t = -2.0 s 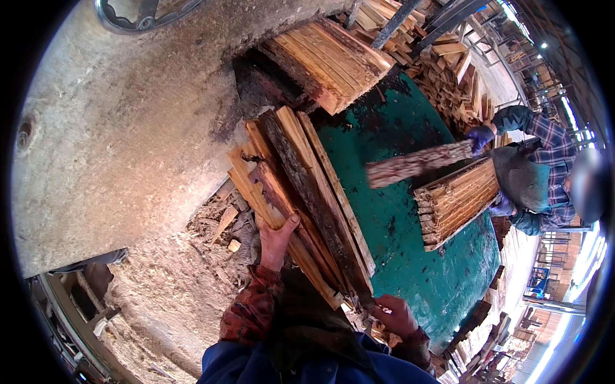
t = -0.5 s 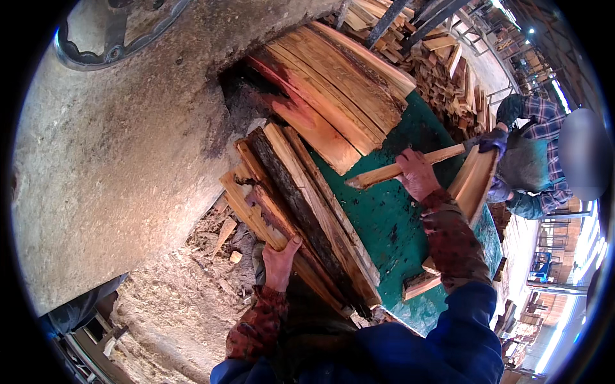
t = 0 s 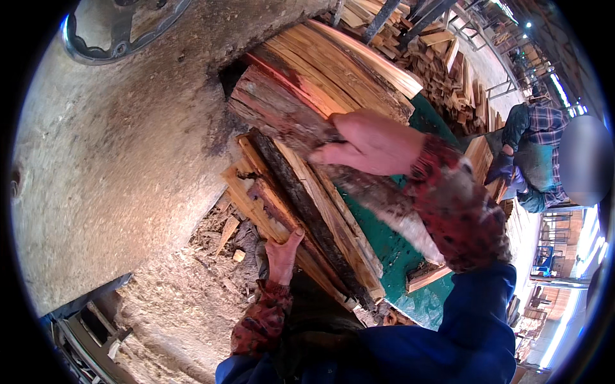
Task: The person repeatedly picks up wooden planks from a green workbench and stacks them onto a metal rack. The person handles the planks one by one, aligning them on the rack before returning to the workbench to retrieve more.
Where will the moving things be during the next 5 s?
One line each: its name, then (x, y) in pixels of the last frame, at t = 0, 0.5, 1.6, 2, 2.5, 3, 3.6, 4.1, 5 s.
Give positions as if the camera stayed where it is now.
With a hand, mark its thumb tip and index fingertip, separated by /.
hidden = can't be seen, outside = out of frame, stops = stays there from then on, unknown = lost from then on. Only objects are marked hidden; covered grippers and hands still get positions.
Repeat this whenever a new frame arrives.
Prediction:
bundle of bark-edged planks: (303, 226) (297, 223) (306, 215) (300, 199) (304, 217) (309, 217) (311, 215) (310, 213) (302, 213)
wide bark-covered slab: (332, 158) (313, 203) (316, 215) (313, 216) (310, 218) (314, 219) (310, 216) (310, 215) (306, 208)
thin ragged bark slab: (298, 101) (298, 101) (387, 185) (425, 251) (315, 247) (323, 247) (323, 242) (319, 240) (302, 234)
narrow bark-edged plank: (432, 276) (432, 276) (432, 276) (432, 276) (432, 276) (455, 272) (446, 287) (492, 290) (326, 192)
left hand: (298, 230)/(289, 223) (301, 230)/(294, 224) (292, 229)/(289, 223) (267, 224)/(277, 217) (270, 226)/(269, 217) (278, 226)/(276, 217) (284, 228)/(281, 224) (285, 229)/(284, 225) (291, 232)/(289, 223)
right hand: (319, 162)/(342, 144) (289, 168)/(309, 161) (404, 231)/(404, 211) (359, 279)/(359, 261) (400, 270)/(410, 263) (414, 289)/(436, 285) (399, 318)/(416, 319) (423, 331)/(447, 329) (378, 191)/(392, 159)

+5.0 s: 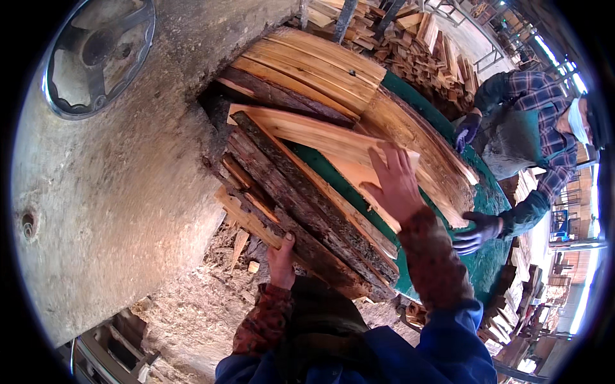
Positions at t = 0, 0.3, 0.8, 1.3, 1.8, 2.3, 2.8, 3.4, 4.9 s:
bundle of bark-edged planks: (298, 216) (300, 214) (298, 215) (298, 215) (304, 215) (305, 226) (294, 237) (299, 246) (433, 345)
wide bark-covered slab: (298, 211) (302, 207) (299, 213) (298, 215) (298, 215) (297, 217) (295, 233) (296, 245) (433, 346)
thin ragged bark slab: (288, 235) (291, 231) (286, 231) (287, 238) (282, 242) (283, 241) (268, 259) (263, 258) (423, 357)
narrow bark-edged plank: (312, 192) (313, 188) (311, 192) (319, 200) (328, 200) hidden hidden hidden hidden
curved pale plank: (322, 134) (322, 135) (332, 144) (342, 191) (347, 193) (340, 199) (334, 224) (332, 236) (437, 331)
left hand: (289, 236)/(288, 228) (291, 235)/(290, 225) (290, 237)/(290, 231) (285, 240)/(287, 233) (285, 246)/(281, 233) (280, 240)/(281, 228) (262, 253)/(278, 238) (256, 250)/(273, 241) (386, 346)/(389, 335)
right hand: (366, 183)/(373, 148) (367, 168)/(362, 133) (384, 182)/(383, 142) (386, 241)/(381, 208) (373, 228)/(371, 209) (364, 232)/(363, 200) (347, 274)/(350, 234) (335, 281)/(330, 260) outside

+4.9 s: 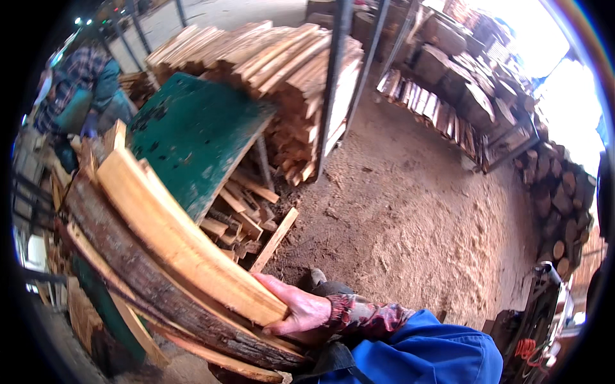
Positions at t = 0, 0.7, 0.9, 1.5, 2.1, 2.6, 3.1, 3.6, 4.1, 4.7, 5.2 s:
bundle of bark-edged planks: (163, 278) (347, 185) (372, 176) (432, 141) (446, 107) (453, 93) (442, 84) (414, 72) (397, 82) stops
wide bark-covered slab: (159, 283) (350, 186) (375, 178) (434, 142) (449, 109) (455, 95) (445, 85) (417, 73) (400, 84) stops
thin ragged bark slab: (149, 312) (315, 196) (348, 180) (420, 136) (435, 99) (442, 86) (434, 80) (407, 68) (393, 81) (392, 76) (386, 79)
curved pale plank: (183, 245) (383, 197) (402, 191) (450, 155) (462, 119) (465, 103) (453, 93) (423, 78) (405, 88) stops
left hand: (201, 305)/(211, 287) (301, 211)/(312, 203) (331, 188)/(341, 185) (406, 140)/(409, 147) (431, 100)/(433, 110) (442, 87)/(441, 96) (432, 82)/(431, 90) (405, 68)/(402, 74) (393, 82)/(378, 77) (391, 87)/(384, 77) (385, 90)/(377, 81)
right hand: (267, 332)/(251, 273) (365, 253)/(383, 222) (382, 233)/(398, 212) (444, 170)/(445, 167) (459, 121)/(456, 126) (461, 107)/(458, 112) (450, 95)/(448, 101) (416, 82)/(414, 86) (395, 97)/(401, 95) (396, 99)/(401, 96) (398, 101)/(401, 99)

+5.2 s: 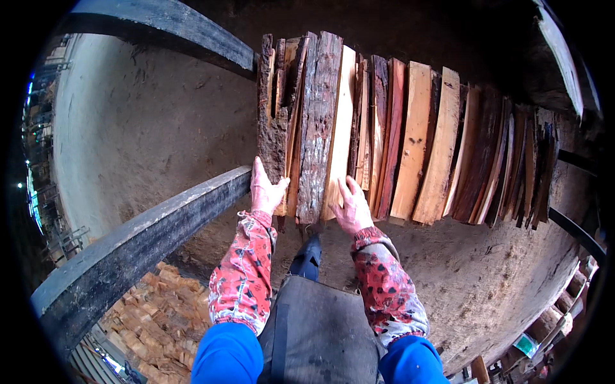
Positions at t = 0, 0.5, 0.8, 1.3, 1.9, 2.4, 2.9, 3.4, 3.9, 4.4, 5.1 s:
left hand: (287, 180)/(256, 158) (291, 279)/(268, 265) (324, 347)/(311, 342) (358, 354)/(355, 349) (338, 378)/(341, 372) (348, 382)/(352, 379) (359, 383)/outside outside outside outside outside
right hand: (333, 206)/(343, 179) (386, 281)/(392, 266) (413, 278)/(416, 263) (405, 301)/(406, 288) (326, 369)/(323, 360) outside/(278, 383) outside outside outside outside outside

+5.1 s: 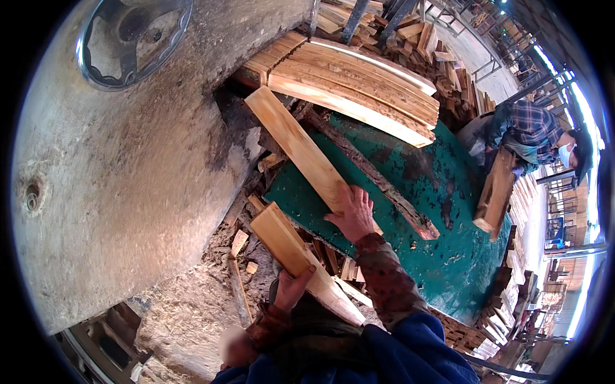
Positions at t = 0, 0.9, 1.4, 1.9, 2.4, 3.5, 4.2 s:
flat pale plank: (309, 158) (348, 222) (346, 226) (332, 220) (315, 213) (321, 211) (328, 213)
pale plank with reddish bark edge: (303, 264) (328, 234) (322, 236) (315, 231) (299, 226) (302, 220) (303, 221)
thin dark bark strip: (370, 175) (370, 175) (367, 185) (334, 204) (316, 199) (338, 211) (338, 213)
left hand: (312, 268)/(312, 259) (324, 223)/(316, 217) (321, 225)/(316, 217) (322, 223)/(318, 223) (312, 218)/(306, 216) (307, 210)/(299, 211) (310, 214)/(297, 210)
right hand: (333, 215)/(343, 185) (376, 276)/(377, 250) (386, 210)/(388, 196) (358, 245)/(361, 224) (356, 238)/(352, 222) (343, 255)/(345, 235) (337, 256)/(340, 235)

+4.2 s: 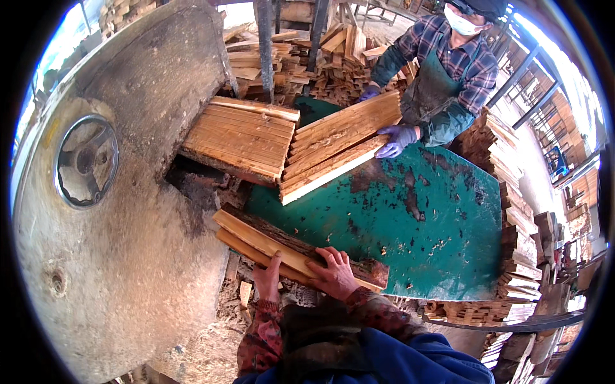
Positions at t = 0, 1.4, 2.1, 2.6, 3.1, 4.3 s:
flat pale plank: (283, 250) (274, 248) (286, 256) (287, 254) (291, 260) (235, 218)
pale plank with reddish bark edge: (269, 261) (271, 263) (273, 262) (280, 266) (279, 270) (275, 266)
thin dark bark strip: (303, 245) (281, 236) (291, 243) (297, 244) hidden hidden
dark bark slab: (226, 167) (226, 167) (241, 185) (255, 188) (283, 250) (273, 250)
right hand: (314, 282)/(309, 264) (305, 215)/(322, 193) (326, 219)/(325, 209) (311, 207)/(314, 195) (362, 260)/(363, 254) (318, 294)/(315, 248)

